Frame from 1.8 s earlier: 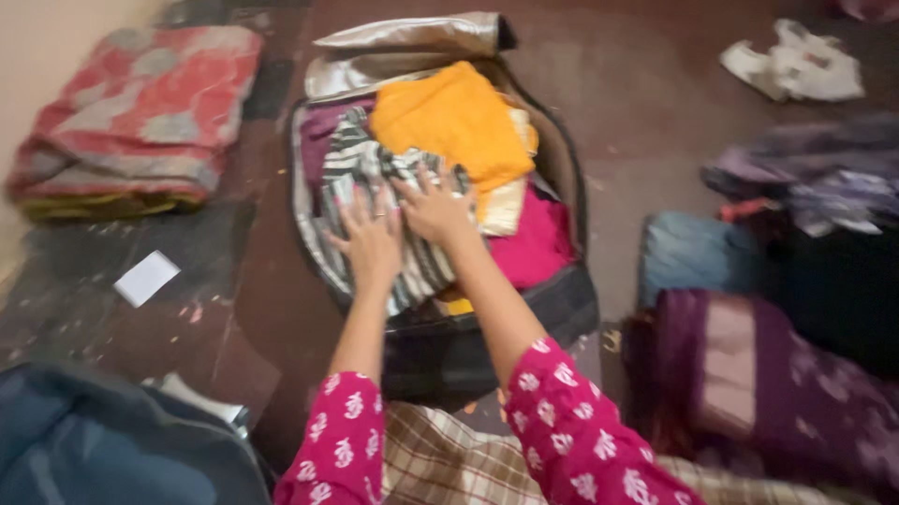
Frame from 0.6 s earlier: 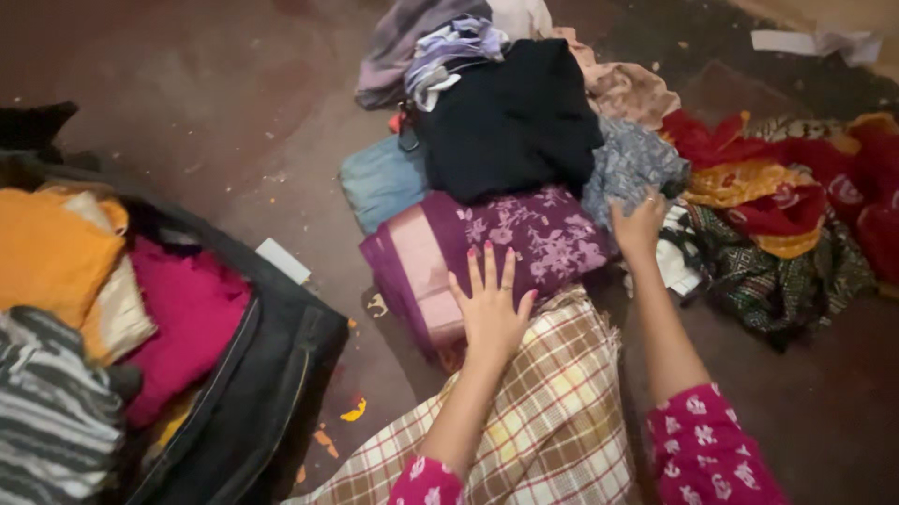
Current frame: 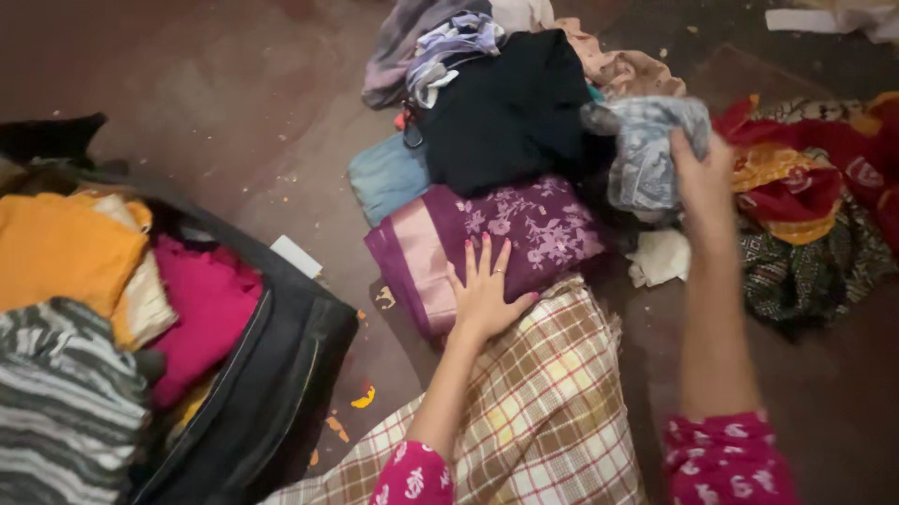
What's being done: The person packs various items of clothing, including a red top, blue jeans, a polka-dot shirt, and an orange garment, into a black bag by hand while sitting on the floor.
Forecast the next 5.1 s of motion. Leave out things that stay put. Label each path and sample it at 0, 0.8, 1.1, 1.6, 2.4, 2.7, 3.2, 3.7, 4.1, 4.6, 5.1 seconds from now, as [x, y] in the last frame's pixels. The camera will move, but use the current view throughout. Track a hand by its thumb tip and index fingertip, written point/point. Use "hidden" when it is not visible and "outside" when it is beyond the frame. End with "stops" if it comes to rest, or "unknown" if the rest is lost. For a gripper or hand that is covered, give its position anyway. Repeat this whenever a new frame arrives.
grey-blue patterned garment: [653, 151] [462, 288] [438, 306] [443, 307] [449, 302] [448, 312] [461, 371] [458, 366] [337, 392] [274, 477] outside
left hand: [534, 300]/[503, 243] [363, 248]/[338, 229] [431, 354]/[388, 311] [405, 331]/[341, 287] [542, 419]/[500, 350] [541, 447]/[496, 377] [414, 323]/[412, 310] [502, 384]/[432, 351] [381, 385]/[397, 347] [259, 396]/[289, 384] [18, 345]/outside
right hand: [678, 133]/[671, 132] [548, 105]/[598, 49] [459, 269]/[477, 218] [449, 229]/[459, 175] [435, 201]/[455, 147] [432, 207]/[449, 150] [494, 437]/[479, 394] [472, 310]/[472, 260] [286, 343]/[306, 278] [326, 413]/[262, 361] [90, 254]/outside

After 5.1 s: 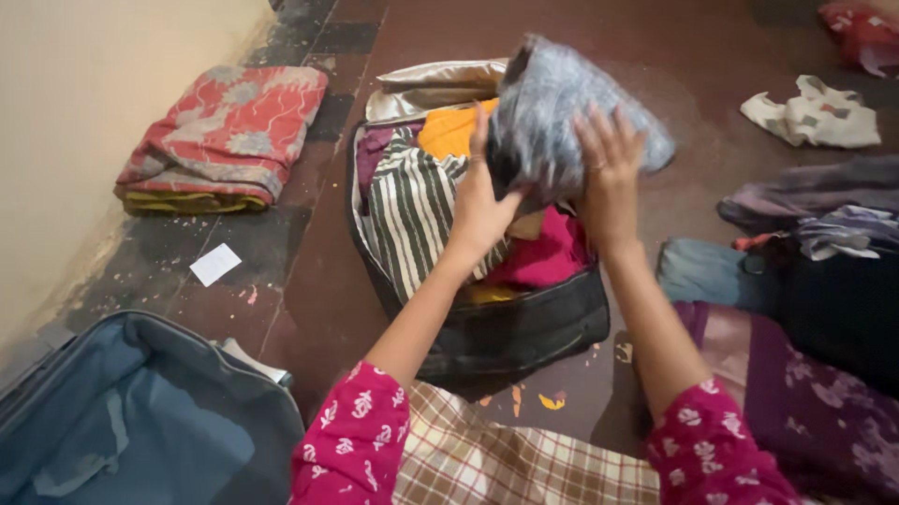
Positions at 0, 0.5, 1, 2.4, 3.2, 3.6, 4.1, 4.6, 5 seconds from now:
grey-blue patterned garment: [565, 119] [526, 209] [523, 210] [538, 217] [529, 208] stops
left hand: [527, 188]/[475, 117] [548, 215]/[545, 177] [542, 209]/[522, 175] [467, 189]/[439, 164] [501, 326]/[496, 295] [515, 264]/[515, 225] [528, 292]/[530, 252] [718, 386]/[737, 333] [839, 461]/[881, 416]
right hand: [589, 173]/[583, 126] [555, 222]/[539, 211] [565, 203]/[557, 191] [506, 177]/[520, 160] [520, 334]/[516, 300] [503, 327]/[515, 307] [690, 388]/[716, 353] outside outside

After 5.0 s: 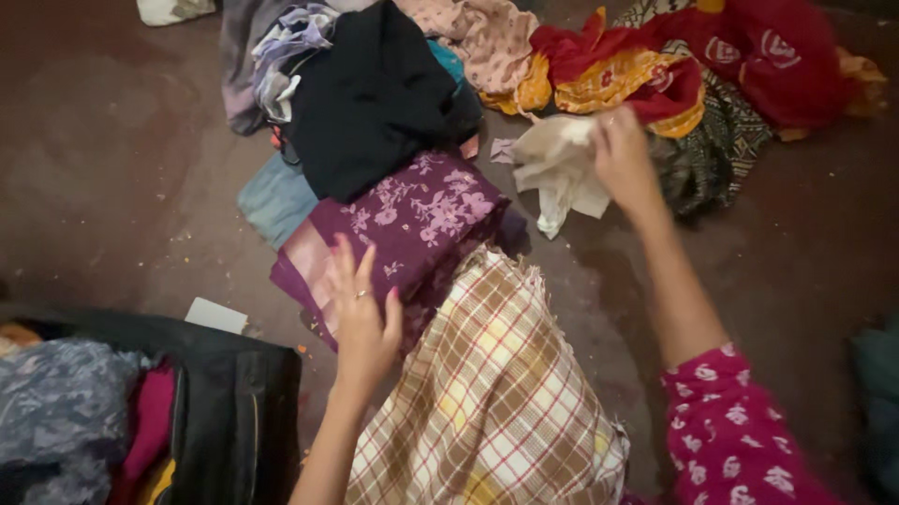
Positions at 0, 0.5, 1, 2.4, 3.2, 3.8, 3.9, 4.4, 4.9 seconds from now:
white sleeveless top: [562, 166] [519, 196] [351, 221] [258, 203] [353, 164] [316, 173] [317, 217] [263, 381] [344, 331]
left hand: [399, 290]/[370, 243] [496, 268]/[482, 227] [80, 207]/[49, 182] outside [339, 272]/[297, 236] [211, 248]/[229, 257] [162, 236]/[204, 239] [219, 332]/[213, 268] [195, 370]/[292, 297]
right hand: [592, 132]/[594, 130] [569, 23]/[540, 31] [468, 1]/[452, 7] [539, 168]/[538, 167] [411, 236]/[371, 192] [394, 149]/[390, 134] [349, 158]/[352, 157] [220, 302]/[199, 272] [235, 234]/[249, 227]

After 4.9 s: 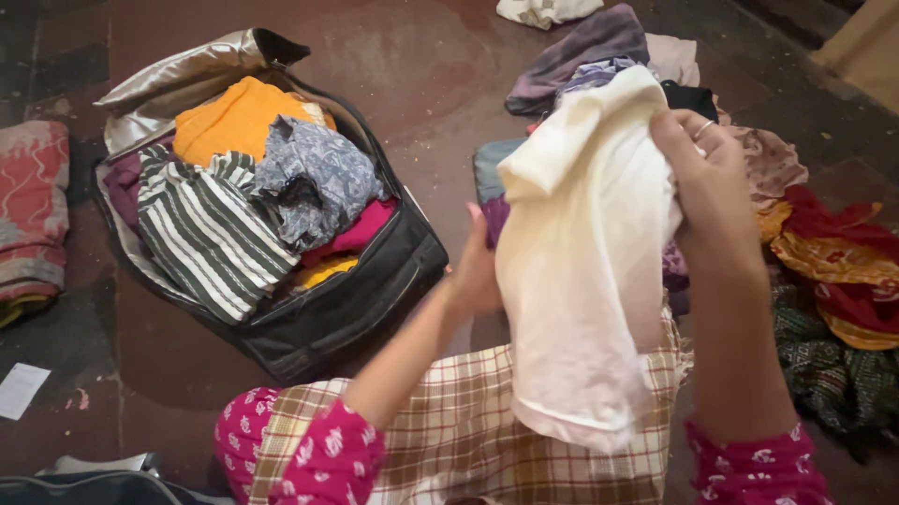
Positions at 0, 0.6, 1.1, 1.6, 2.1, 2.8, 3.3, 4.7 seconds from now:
white sleeveless top: [587, 252] [503, 295] [353, 302] [307, 190] [274, 260] [299, 274] [317, 280] [313, 273]
left hand: [469, 207]/[545, 214] [478, 239]/[495, 239] [314, 300]/[373, 288] [261, 251]/[301, 249] [338, 313]/[327, 305] [336, 312]/[320, 299] [314, 299]/[309, 308] [253, 193]/[218, 176]
right hand: [651, 128]/[638, 135] [533, 284]/[514, 241] [397, 377]/[363, 322] [320, 220]/[334, 148] [317, 267]/[296, 231] [347, 265]/[339, 264] [338, 275]/[334, 263] [281, 184]/[280, 152]

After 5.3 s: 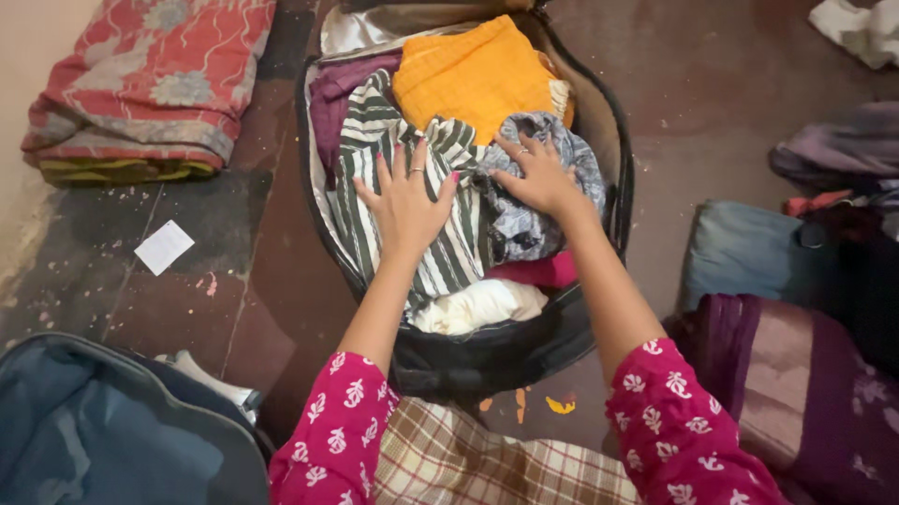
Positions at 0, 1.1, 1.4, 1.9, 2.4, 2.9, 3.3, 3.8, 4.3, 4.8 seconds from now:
lavender, black and white striped garment: [882, 196] [882, 196] [882, 196] outside [865, 278] [618, 335] [566, 323] [832, 322] [784, 371] [762, 369]
left hand: [454, 178]/[420, 140] [404, 238]/[376, 209] [457, 284]/[409, 237] [448, 292]/[402, 255] [614, 403]/[600, 355] [638, 380]/[652, 367] [568, 323]/[590, 296] [751, 204]/[746, 140] [712, 410]/[714, 386] [711, 341]/[758, 317]
right hand: [495, 175]/[499, 136] [671, 372]/[677, 332] outside outside outside outside/[677, 479] [651, 327]/[671, 318] outside [884, 477]/outside outside

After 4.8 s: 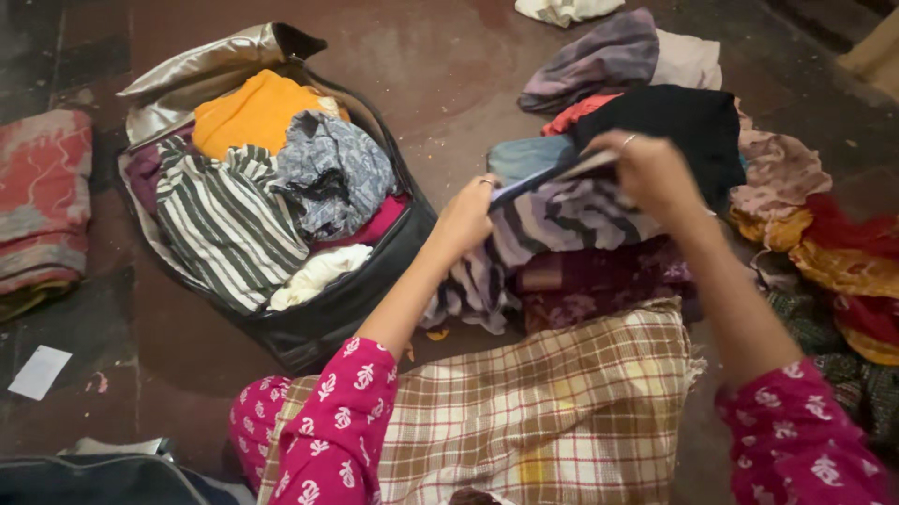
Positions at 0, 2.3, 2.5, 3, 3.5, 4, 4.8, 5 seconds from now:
lavender, black and white striped garment: [541, 224] [575, 96] [568, 103] [625, 148] [632, 205] [589, 238] [458, 235] [447, 235]
left hand: [482, 213]/[497, 183] [513, 144]/[473, 107] [571, 216]/[513, 178] [399, 150]/[403, 139] [572, 207]/[585, 209] [525, 285]/[557, 245] [399, 185]/[419, 174] [416, 180]/[438, 174]
right hand: [620, 160]/[594, 146] outside outside [802, 8]/[788, 11] [715, 44]/[698, 29] [605, 69]/[619, 35] [640, 166]/[610, 128] [556, 190]/[562, 155]

